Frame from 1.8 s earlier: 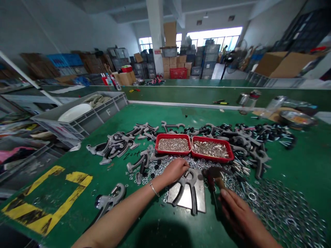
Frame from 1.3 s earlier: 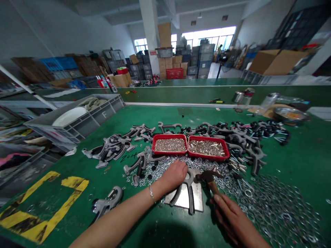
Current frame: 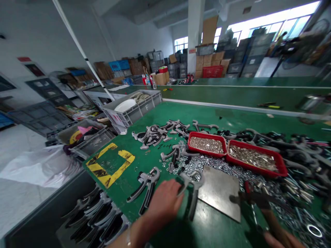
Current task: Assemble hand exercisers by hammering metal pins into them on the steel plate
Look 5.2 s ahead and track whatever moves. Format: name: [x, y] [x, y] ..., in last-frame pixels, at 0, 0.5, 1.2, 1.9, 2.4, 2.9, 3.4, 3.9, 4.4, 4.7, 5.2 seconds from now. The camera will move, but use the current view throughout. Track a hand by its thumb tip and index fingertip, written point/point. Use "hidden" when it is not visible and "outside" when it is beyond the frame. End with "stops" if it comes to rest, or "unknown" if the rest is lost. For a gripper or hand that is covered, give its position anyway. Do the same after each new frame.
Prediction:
grey and black hand exerciser: [190, 191] [148, 181] stops
grey and black slotted exerciser handle: hidden hidden [159, 139] [185, 174] [205, 204] [209, 214] [211, 224] [214, 202] [209, 209] [213, 212] [210, 209]
steel coil spring: hidden hidden hidden [252, 217] [225, 217] [223, 219] [226, 226] [238, 213] [243, 219] [231, 216] [209, 189]
left hand: [181, 194]/[179, 190] [158, 161]/[157, 158] [153, 135]/[156, 133] [184, 177]/[187, 172] [207, 209]/[207, 205] [216, 223]/[216, 217] [212, 231]/[218, 224] [216, 209]/[214, 198] [221, 215]/[212, 204] [225, 224]/[217, 209] [214, 199]/[215, 204]

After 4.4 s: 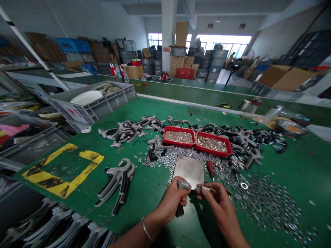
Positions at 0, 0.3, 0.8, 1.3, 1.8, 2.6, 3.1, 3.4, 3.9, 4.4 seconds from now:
grey and black slotted exerciser handle: [182, 189] [186, 191] [182, 188] [188, 185] [190, 186] [193, 184] [189, 186] [191, 185] [190, 188] [193, 194]
steel coil spring: [206, 189] [198, 189] [181, 173] [181, 170] [185, 172] [185, 168] [184, 168] [187, 170] [184, 173] [190, 184]
adjusting screw with black knob: hidden hidden hidden [193, 180] [196, 185] [202, 179] [201, 185] [199, 185] [199, 189] [196, 194]
left hand: [191, 192]/[185, 185] [194, 196]/[189, 187] [186, 179]/[187, 184] [188, 171]/[190, 173] [193, 174]/[194, 174] [192, 169]/[196, 172] [192, 172]/[194, 177] [194, 176]/[192, 177] [189, 177]/[189, 180] [195, 184]/[196, 183]
right hand: [204, 191]/[205, 188] [197, 190]/[198, 187] [207, 175]/[206, 179] [200, 180]/[196, 180] [197, 192]/[193, 182] [210, 178]/[211, 173] [208, 195]/[202, 186] [203, 183]/[197, 195] [193, 195]/[196, 193] [201, 189]/[194, 206]

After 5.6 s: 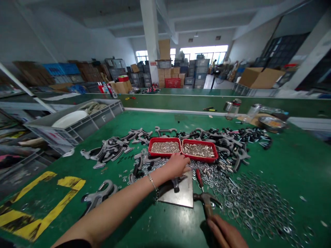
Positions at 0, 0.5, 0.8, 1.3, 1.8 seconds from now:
wooden-handled claw hammer: [209, 216] [209, 205] [210, 198] [201, 184] [205, 189]
left hand: [189, 168]/[188, 164] [194, 148]/[194, 147] [184, 157]/[186, 158] [176, 169]/[173, 175] [176, 171]/[174, 172]
right hand: [209, 224]/[205, 226] [210, 219]/[211, 204] [212, 209]/[205, 212] [202, 196]/[203, 199] [205, 202]/[202, 200]

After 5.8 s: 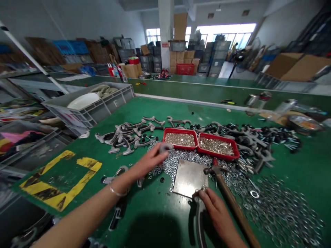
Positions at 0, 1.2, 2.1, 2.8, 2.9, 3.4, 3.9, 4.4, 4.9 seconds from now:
wooden-handled claw hammer: [227, 193] [227, 193] [227, 193] [227, 193] [227, 193] [227, 193] [225, 190] [224, 187] [223, 184]
grey and black slotted exerciser handle: [200, 210] [199, 232] [194, 195] [191, 193] [191, 193] [191, 193] [190, 193] [190, 194] [196, 191]
grey and black hooked exerciser handle: [160, 151] [186, 209] [185, 186] [185, 181] [185, 181] [192, 179] [193, 179] [193, 179] [195, 177]
steel coil spring: [202, 191] [207, 216] [200, 182] stops
adjusting screw with black knob: [195, 197] hidden [206, 199] [204, 197] stops
left hand: [166, 154]/[168, 149] [194, 220]/[194, 211] [202, 199]/[193, 180] unknown
right hand: [201, 194]/[199, 201] [206, 231]/[199, 234] [206, 177]/[205, 168] [212, 146]/[214, 144] [213, 146]/[213, 145] [224, 174]/[222, 173] [207, 174]/[207, 179] [206, 176]/[206, 180] [223, 188]/[228, 188]

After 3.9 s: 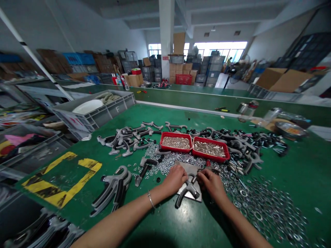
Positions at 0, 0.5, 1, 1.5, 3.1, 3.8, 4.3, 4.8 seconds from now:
wooden-handled claw hammer: [217, 190] [216, 187] [216, 184] [209, 182] [242, 197] stops
grey and black slotted exerciser handle: [184, 192] [184, 193] [189, 190] [189, 188] [181, 185] stops
grey and black hooked exerciser handle: [187, 180] [188, 179] [189, 177] [187, 178] [192, 186] stops
steel coil spring: [194, 180] [194, 180] [193, 179] hidden [183, 171] stops
adjusting screw with black knob: [197, 195] [197, 195] [197, 194] [196, 194] [174, 176] stops
left hand: [187, 176]/[186, 179] [187, 177]/[185, 178] [193, 195]/[191, 185] [187, 195]/[189, 178] [172, 143]/[172, 144] [168, 139]/[169, 140] [172, 143]/[171, 139] [170, 142]/[172, 141]
right hand: [199, 173]/[199, 178] [199, 175]/[198, 179] [214, 186]/[219, 187] [209, 189]/[210, 195] [203, 156]/[205, 157] [184, 143]/[186, 141] [188, 143]/[188, 143] [196, 181]/[197, 184]

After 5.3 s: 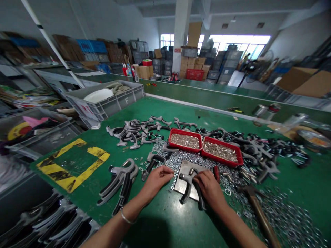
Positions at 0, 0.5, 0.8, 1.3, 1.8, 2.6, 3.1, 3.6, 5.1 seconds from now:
wooden-handled claw hammer: [259, 210] [259, 210] [258, 209] [258, 207] [236, 190] [231, 191] [229, 196] [213, 174] [228, 229]
left hand: [174, 175]/[173, 173] [193, 177]/[192, 177] [193, 178]/[192, 178] [193, 178]/[191, 175] [185, 138]/[183, 136] [194, 164]/[193, 166] [199, 170]/[197, 170] [185, 177]/[187, 175] [150, 177]/[147, 175]
right hand: [195, 178]/[194, 180] [198, 182]/[193, 180] [233, 193]/[228, 188] [261, 219]/[264, 225] [233, 202]/[224, 201] [231, 199]/[223, 210] [230, 204]/[222, 213] [218, 176]/[215, 181] [237, 221]/[238, 230]

